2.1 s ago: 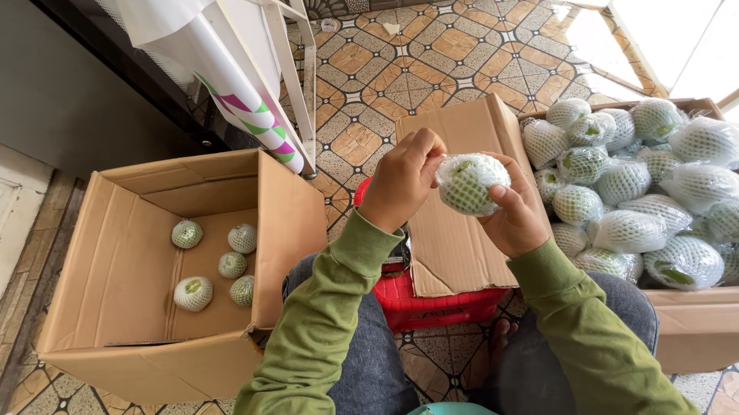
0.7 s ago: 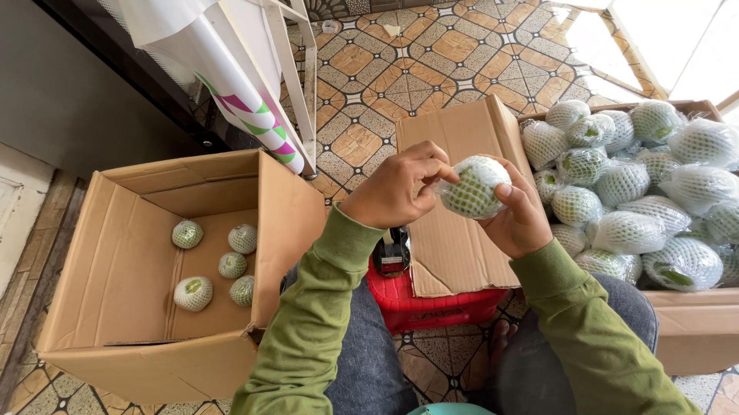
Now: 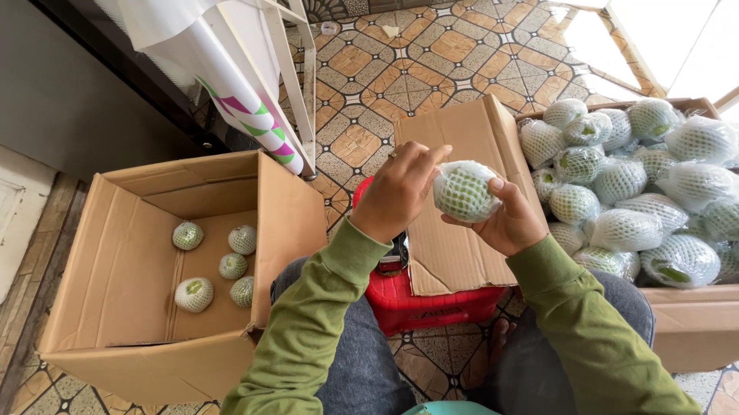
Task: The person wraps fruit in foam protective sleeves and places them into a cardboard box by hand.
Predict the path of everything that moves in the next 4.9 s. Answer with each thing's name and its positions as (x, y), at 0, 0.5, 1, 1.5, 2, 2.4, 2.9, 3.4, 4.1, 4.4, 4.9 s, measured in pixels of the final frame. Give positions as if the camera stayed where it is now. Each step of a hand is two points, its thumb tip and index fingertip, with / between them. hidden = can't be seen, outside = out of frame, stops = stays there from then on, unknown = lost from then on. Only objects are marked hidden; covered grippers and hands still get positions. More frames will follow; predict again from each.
green guava in white foam net and plastic wrap: (466, 191) (461, 192) (458, 196) (459, 198) (457, 199) (474, 198) (444, 195) (447, 206) (450, 196) (452, 217) (460, 215)
left hand: (438, 168)/(448, 150) (426, 161)/(432, 163) (425, 185)/(439, 170) (425, 172)/(428, 173) (429, 178)/(434, 173) (445, 179)/(448, 177) (409, 152)/(412, 154) (439, 173)/(445, 174) (432, 175)/(438, 172) (437, 183)/(445, 180) (442, 189)/(447, 185)
right hand: (492, 182)/(466, 166) (489, 184)/(464, 167) (484, 186)/(459, 171) (483, 188)/(459, 174) (475, 191)/(455, 179) (515, 169)/(434, 187) (511, 201)/(475, 148) (488, 173)/(455, 165) (499, 191)/(472, 172) (471, 194)/(402, 220) (504, 192)/(448, 173)

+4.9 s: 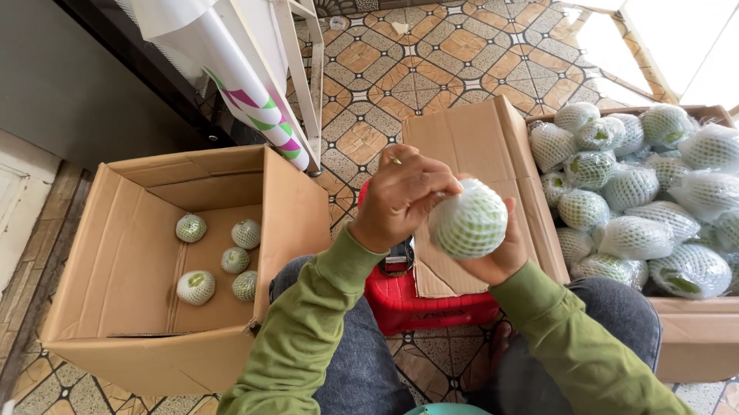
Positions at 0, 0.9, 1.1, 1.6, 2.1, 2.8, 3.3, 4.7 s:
green guava in white foam net and plastic wrap: (469, 219) (470, 186) (474, 182) (446, 181) (355, 146) (384, 156) (382, 154) (421, 164)
left hand: (452, 193)/(457, 189) (454, 180)/(451, 176) (453, 184)/(456, 181) (439, 182)/(440, 179) (354, 159)/(349, 153) (393, 173)/(364, 159) (386, 169)/(361, 156) (428, 182)/(398, 158)
right hand: (513, 197)/(457, 176) (441, 213)/(493, 164) (446, 206)/(500, 167) (421, 212)/(476, 163) (402, 221)/(402, 229) (396, 236)/(399, 244) (407, 263)/(407, 272) (436, 178)/(451, 186)

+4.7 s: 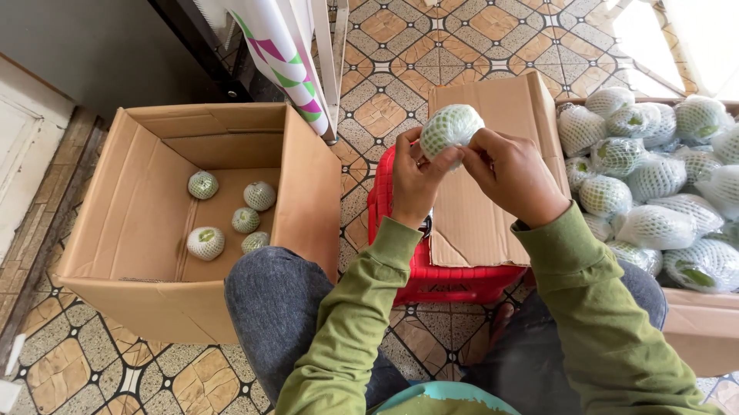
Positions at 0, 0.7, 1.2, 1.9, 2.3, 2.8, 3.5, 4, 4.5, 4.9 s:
green guava in white foam net and plastic wrap: (451, 135) (470, 150) (473, 151) (525, 160) (537, 143) (517, 151) (518, 153) (508, 160) (503, 167) (497, 172)
left hand: (458, 152)/(427, 127) (470, 171)/(443, 141) (461, 174)/(444, 139) (505, 164)/(509, 143) (517, 136)/(515, 134) (492, 134)/(489, 123) (486, 137)/(496, 150) (497, 132)/(489, 134) (490, 130)/(492, 129) (478, 152)/(497, 131)
right hand: (465, 149)/(479, 160) (478, 176)/(504, 194) (536, 153)/(530, 158) (498, 209)/(529, 118) (501, 186)/(545, 109) (485, 191)/(527, 122) (496, 186)/(529, 119) (492, 193)/(515, 123) (496, 197)/(498, 134) (490, 204)/(490, 139)

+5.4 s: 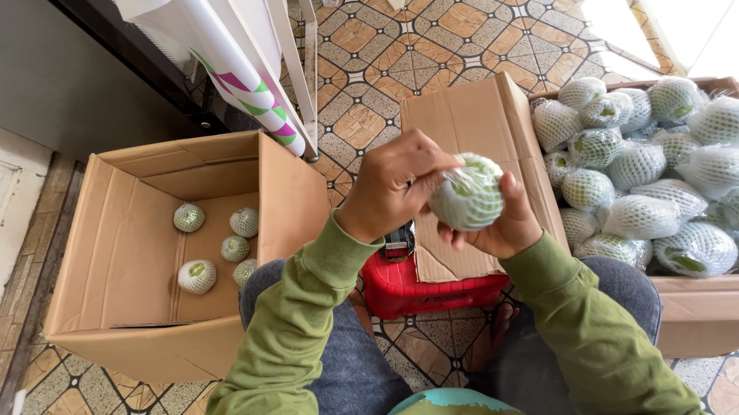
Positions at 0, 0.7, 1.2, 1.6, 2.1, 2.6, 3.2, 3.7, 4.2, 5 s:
green guava in white foam net and plastic wrap: (466, 193) (481, 180) (467, 183) (466, 184) (469, 189) (476, 204) (470, 180) (485, 167) (450, 157) (369, 152)
left hand: (449, 167)/(456, 164) (446, 145)/(454, 137) (449, 149)/(459, 150) (446, 149)/(456, 143) (445, 157)/(458, 151) (454, 170)/(466, 161) (447, 154)/(450, 150) (459, 167)/(457, 153) (423, 169)/(423, 149) (383, 168)/(343, 162)
right hand: (513, 172)/(438, 183) (539, 160)/(459, 164) (515, 175)/(471, 165) (500, 167)/(443, 183) (513, 196)/(471, 165) (514, 216)/(478, 148) (486, 209)/(485, 145) (479, 205)/(523, 134) (463, 190)/(466, 149) (394, 240)/(396, 246)

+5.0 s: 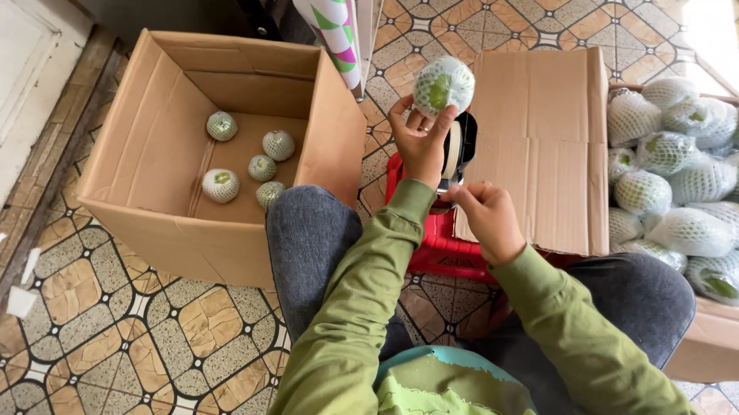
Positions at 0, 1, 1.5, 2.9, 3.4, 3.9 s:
green guava in white foam net and plastic wrap: (443, 88) (486, 118) (496, 124) (244, 62) (277, 165) (258, 131)
left hand: (455, 108)/(410, 94) (510, 155)/(477, 78) (518, 144)/(492, 83) (212, 70)/(217, 64) (246, 160)/(257, 176) (246, 156)/(257, 158)
right hand: (443, 185)/(442, 193) (519, 140)/(518, 157) (520, 141)/(529, 162) unknown

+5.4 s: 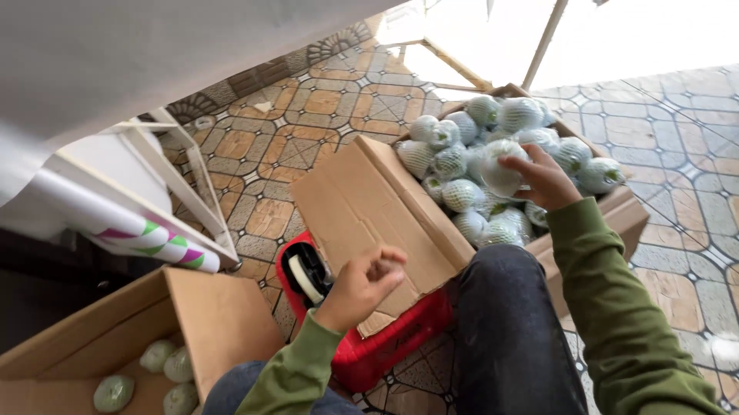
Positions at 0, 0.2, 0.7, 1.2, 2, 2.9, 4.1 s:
oval guava in white foam net and plastic wrap: (503, 167) (404, 166) (345, 207) (351, 218) (343, 229) (341, 234) (335, 245)
left hand: (402, 278)/(402, 260) (401, 230)/(352, 184) (362, 245)/(315, 196) (331, 222)/(317, 214) (317, 235)/(304, 207) (316, 239)/(313, 232) (294, 222)/(297, 230)
right hand: (496, 158)/(507, 148) (420, 140)/(401, 149) (345, 250)/(341, 168) (344, 256)/(344, 188) (344, 263)/(338, 203) (345, 270)/(335, 210) (345, 282)/(327, 218)

